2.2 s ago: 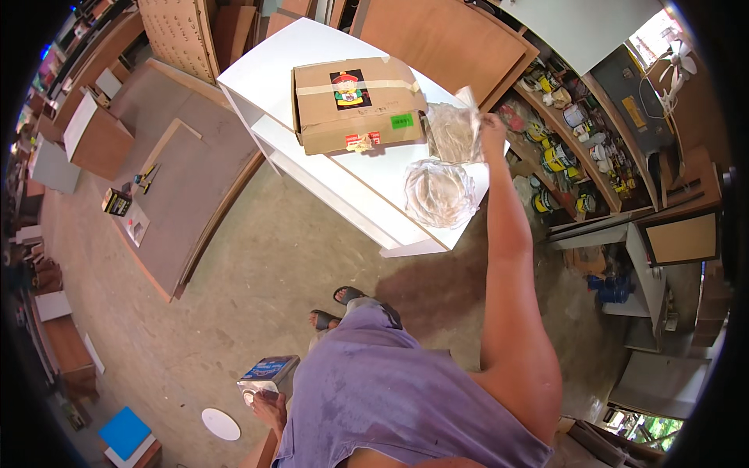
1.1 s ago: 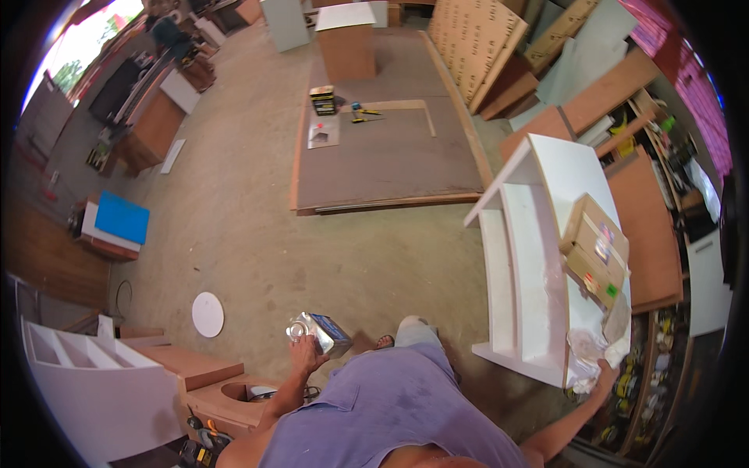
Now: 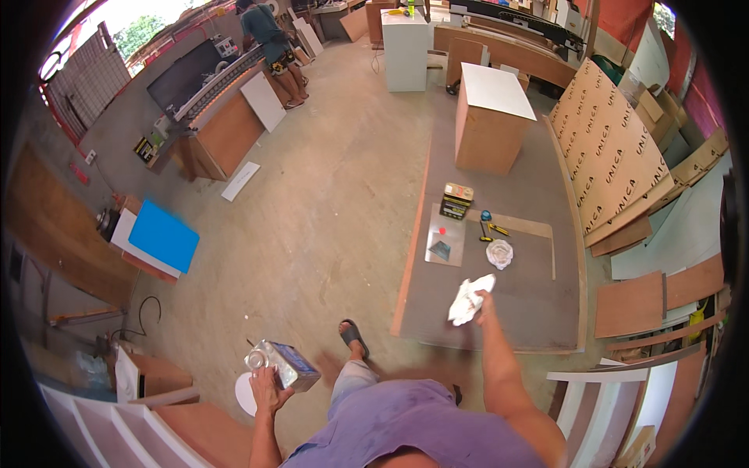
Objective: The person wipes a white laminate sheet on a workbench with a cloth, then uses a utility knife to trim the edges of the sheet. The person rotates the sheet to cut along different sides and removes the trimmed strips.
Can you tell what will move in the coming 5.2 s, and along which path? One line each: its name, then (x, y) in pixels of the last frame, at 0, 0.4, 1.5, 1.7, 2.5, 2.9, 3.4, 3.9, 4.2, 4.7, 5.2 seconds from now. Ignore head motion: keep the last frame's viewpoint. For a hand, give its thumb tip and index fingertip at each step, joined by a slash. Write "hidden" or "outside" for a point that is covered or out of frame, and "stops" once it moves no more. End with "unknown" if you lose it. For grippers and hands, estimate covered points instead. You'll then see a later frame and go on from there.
rectangular metal solvent can: (283, 365) (268, 216) (320, 66) (323, 55) (365, 38) (376, 33) (377, 27) (380, 28) (398, 37) (420, 78) (432, 93)
white wiping cloth: (470, 300) (364, 211) (347, 66) (350, 62) (380, 55) (390, 51) (390, 43) (396, 39) (402, 45) (439, 102) (427, 95)
left hand: (294, 390)/(279, 373) (269, 256)/(267, 231) (329, 63)/(328, 62) (332, 57)/(332, 56) (371, 44)/(369, 43) (382, 39)/(381, 39) (383, 33)/(382, 33) (385, 34)/(384, 34) (388, 44)/(394, 43) (415, 89)/(419, 87) (428, 99)/(427, 99)
right hand: (484, 291)/(476, 289) (370, 203)/(361, 203) (356, 63)/(346, 63) (359, 59)/(347, 60) (392, 54)/(380, 51) (402, 50)/(389, 46) (399, 39)/(387, 40) (405, 36)/(395, 37) (400, 43)/(403, 46) (445, 100)/(443, 104) (441, 97)/(434, 100)

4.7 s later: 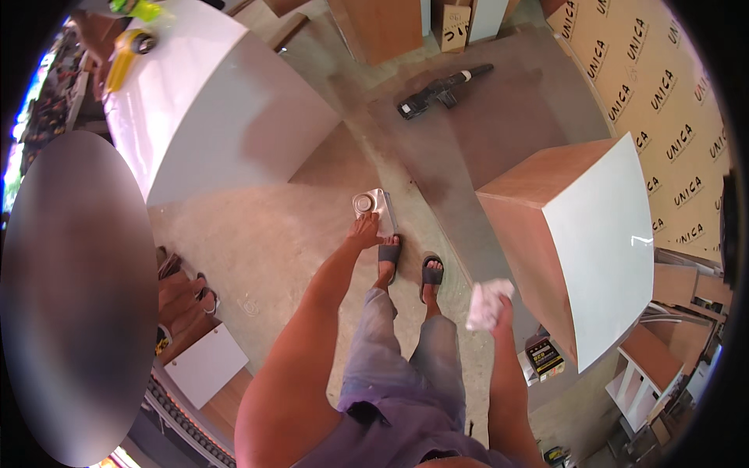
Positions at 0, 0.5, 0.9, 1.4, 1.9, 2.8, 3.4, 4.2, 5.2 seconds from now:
rectangular metal solvent can: (373, 212) (392, 170) (395, 177) stops
white wiping cloth: (488, 304) (469, 325) (464, 282) (585, 247) (593, 230) (575, 233) (561, 232) (599, 180) (585, 170)
left hand: (384, 241)/(378, 218) (394, 188)/(381, 177) (449, 240)/(461, 257) (592, 226)/(591, 231) (589, 250)/(602, 233) (572, 255)/(589, 235) (556, 255)/(575, 230) (601, 193)/(615, 175) (590, 190)/(600, 166)
right hand: (499, 296)/(493, 292) (502, 324)/(479, 311) (517, 293)/(482, 263) (607, 317)/(588, 294) (611, 319)/(612, 321) stops

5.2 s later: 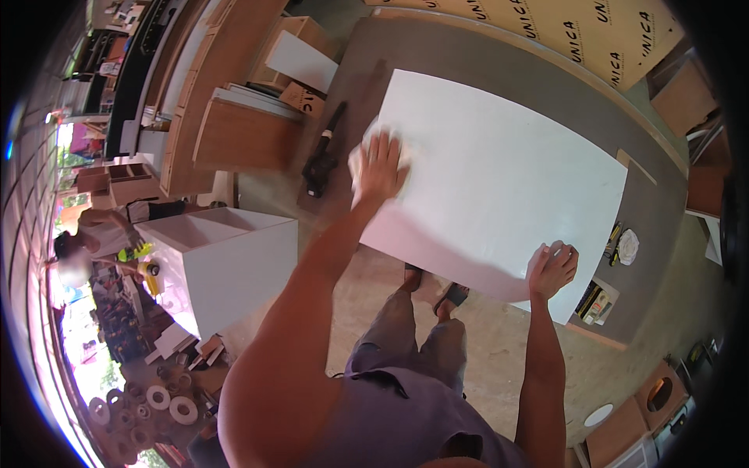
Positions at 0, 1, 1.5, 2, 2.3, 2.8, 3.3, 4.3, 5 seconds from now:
white wiping cloth: (377, 161) (359, 215) (447, 103) (545, 142) (391, 103) (453, 108) (361, 228) (468, 256) (587, 218)
left hand: (404, 165)/(391, 138) (380, 230)/(372, 198) (473, 108)/(459, 82) (555, 165)/(566, 142) (417, 116)/(409, 90) (472, 126)/(473, 100) (391, 230)/(383, 209) (487, 266)/(491, 238) (589, 229)/(598, 205)
right hand: (546, 248)/(566, 245) (545, 248)/(566, 246) (541, 248)/(562, 248) (546, 254)/(562, 251) (544, 247)/(561, 244) (542, 246)/(559, 244) (541, 246)/(560, 243) (493, 393)/(485, 397) (527, 413)/(520, 416)

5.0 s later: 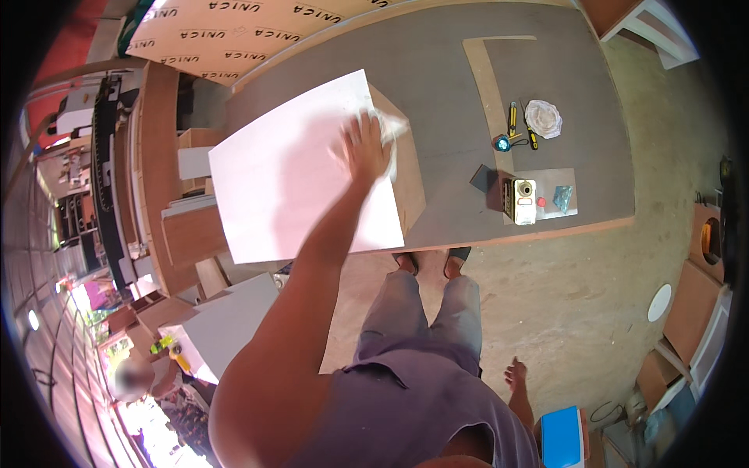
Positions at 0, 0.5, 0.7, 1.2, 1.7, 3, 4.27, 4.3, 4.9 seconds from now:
white wiping cloth: (371, 138) (348, 94) (356, 136) (329, 102) (336, 207) (322, 204) (355, 90) (356, 90) (298, 235)
left hand: (388, 144)/(372, 120) (372, 95)/(356, 74) (374, 141)/(361, 117) (350, 102)/(337, 83) (357, 204)/(341, 184) (346, 203)/(334, 178) (379, 88)/(365, 67) (383, 91)/(367, 70) (313, 224)/(293, 211)
right hand: (517, 354)/(512, 360) (506, 315)/(502, 314) (504, 315)/(501, 317) (499, 308)/(496, 312) (502, 301)/(499, 304) (474, 287)/(475, 289) (495, 327)/(492, 329) (493, 326)/(491, 328) (507, 279)/(512, 280)

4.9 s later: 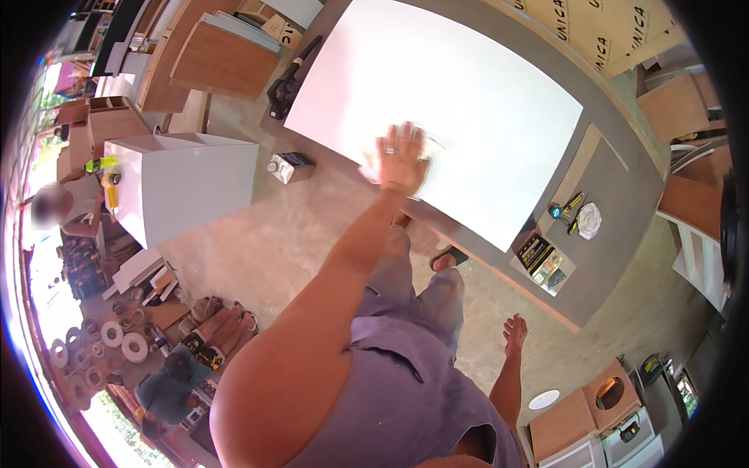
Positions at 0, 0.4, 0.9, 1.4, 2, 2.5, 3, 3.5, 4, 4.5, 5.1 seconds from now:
white wiping cloth: (400, 156) (334, 126) (478, 49) (416, 129) (373, 142) (401, 49) (353, 29) (550, 93) (364, 9) (308, 101) (489, 211)
left hand: (425, 159)/(417, 130) (358, 129)/(341, 109) (500, 63)/(501, 41) (438, 144)/(444, 116) (395, 157)/(400, 127) (425, 55)/(425, 33) (379, 35)/(372, 14) (564, 120)/(569, 98) (395, 19)/outside (323, 126)/(329, 101) (500, 239)/(519, 220)
right hand: (516, 315)/(512, 316) (483, 302)/(481, 303) (475, 308)/(470, 310) (482, 307)/(475, 308) (479, 295)/(473, 297) (446, 303)/(443, 306) (424, 296)/(418, 300) (441, 309)/(430, 311) (436, 287)/(431, 293) (431, 285)/(426, 287) (444, 318)/(436, 316)

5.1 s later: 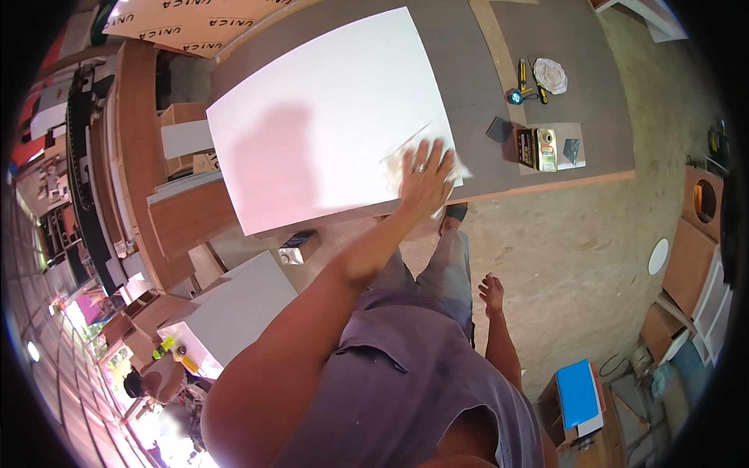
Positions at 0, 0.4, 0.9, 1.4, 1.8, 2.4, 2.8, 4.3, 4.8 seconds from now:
white wiping cloth: (424, 167) (406, 55) (438, 156) (387, 55) (396, 92) (331, 189) (422, 161) (393, 65) (381, 18)
left hand: (455, 180)/(455, 150) (428, 51)/(412, 28) (458, 165)/(448, 132) (410, 56)/(398, 34) (417, 87)/(405, 64) (353, 185)/(338, 162) (437, 181)/(440, 152) (403, 73)/(388, 54) (387, 23)/(375, 17)
right hand: (489, 274)/(485, 277) (502, 278)/(497, 280) (492, 288)/(485, 291) (499, 286)/(494, 288) (506, 270)/(501, 273) (516, 269)/(512, 272) (492, 267)/(488, 267) (443, 215)/(437, 214) (439, 207)/(432, 207)

